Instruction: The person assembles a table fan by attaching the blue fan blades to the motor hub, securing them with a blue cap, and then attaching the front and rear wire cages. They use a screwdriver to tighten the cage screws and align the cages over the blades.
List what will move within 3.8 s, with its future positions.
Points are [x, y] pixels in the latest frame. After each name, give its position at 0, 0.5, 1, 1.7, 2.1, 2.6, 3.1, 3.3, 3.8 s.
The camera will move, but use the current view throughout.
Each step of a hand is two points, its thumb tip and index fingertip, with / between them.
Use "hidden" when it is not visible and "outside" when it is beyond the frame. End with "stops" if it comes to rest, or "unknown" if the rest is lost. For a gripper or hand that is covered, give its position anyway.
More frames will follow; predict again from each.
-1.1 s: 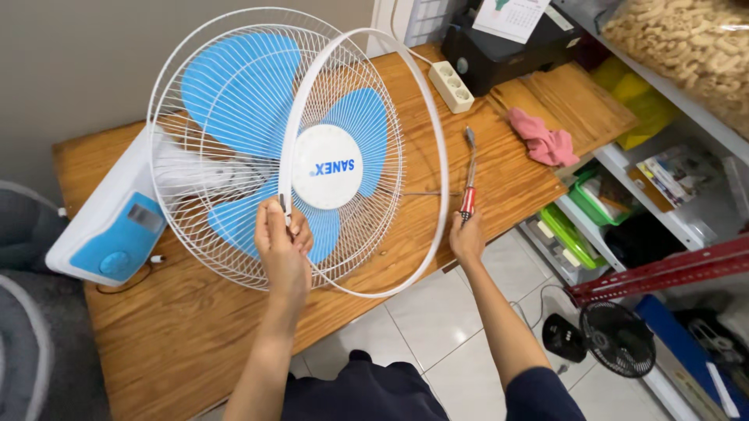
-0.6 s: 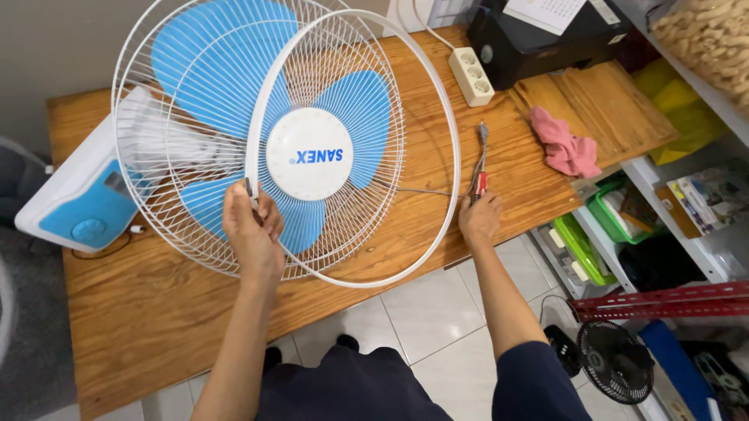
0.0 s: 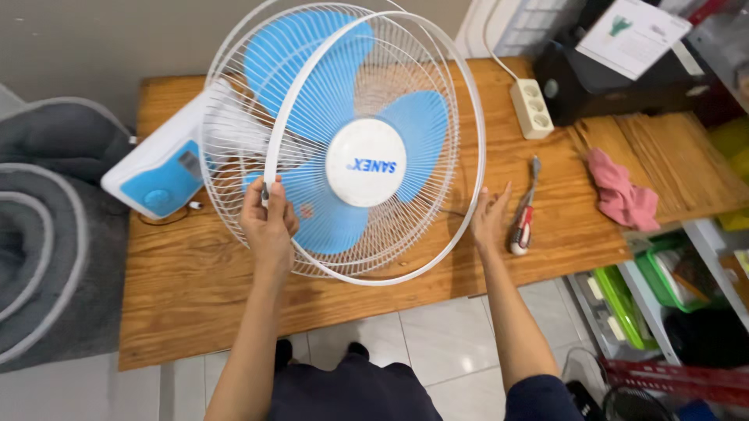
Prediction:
white plastic rim ring: [374, 149] [336, 142] [337, 141] [341, 139] [338, 138] [334, 142] [338, 137] [343, 135] [349, 133]
blue and white fan with wire cage: [322, 150] [322, 150] [311, 142] [314, 134] [313, 135] [312, 138] [314, 136] [316, 135] [326, 138]
left hand: [277, 186]/[281, 185] [223, 190]/[225, 183] [220, 176]/[205, 165] [212, 159]/[201, 150] [206, 154]/[197, 146] [198, 149]/[183, 138] [203, 161]/[189, 148] [211, 180]/[194, 164] [305, 250]/[283, 247]
right hand: [484, 191]/[511, 185] [452, 184]/[435, 188] [455, 185]/[442, 180] [454, 182]/[444, 177] [453, 181]/[443, 177] [453, 181]/[445, 178] stops

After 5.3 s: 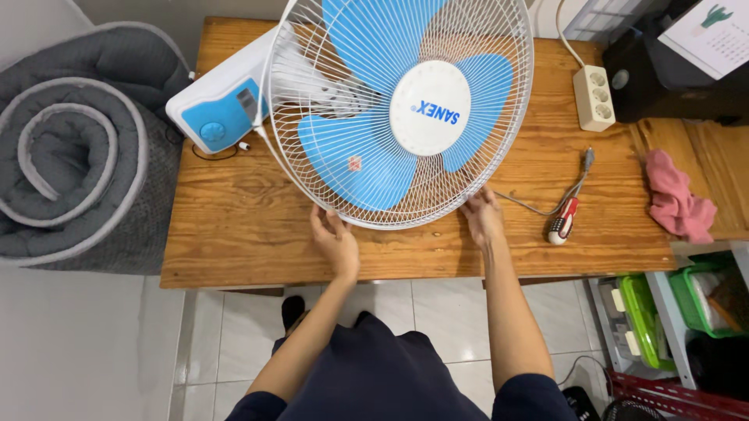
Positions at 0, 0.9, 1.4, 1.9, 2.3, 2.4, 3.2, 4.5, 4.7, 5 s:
white plastic rim ring: [396, 94] [392, 77] [391, 64] [388, 59] [387, 58] [387, 58] [388, 67] [395, 85] stops
blue and white fan with wire cage: [384, 96] [382, 76] [380, 60] [377, 55] [375, 56] [375, 56] [377, 63] [385, 83] stops
left hand: [330, 210]/[321, 200] [329, 198]/[318, 185] [320, 183]/[314, 174] [321, 182]/[318, 175] [325, 185]/[312, 173] [326, 185]/[315, 174] [322, 189]/[327, 187] [325, 201]/[321, 195] [326, 201]/[320, 193] [324, 209]/[327, 209]
right hand: [471, 197]/[476, 177] [482, 183]/[487, 162] [480, 177]/[493, 155] [489, 171]/[497, 149] [479, 172]/[490, 149] [480, 169]/[486, 153] [483, 178]/[484, 169] [472, 202]/[469, 191] stops

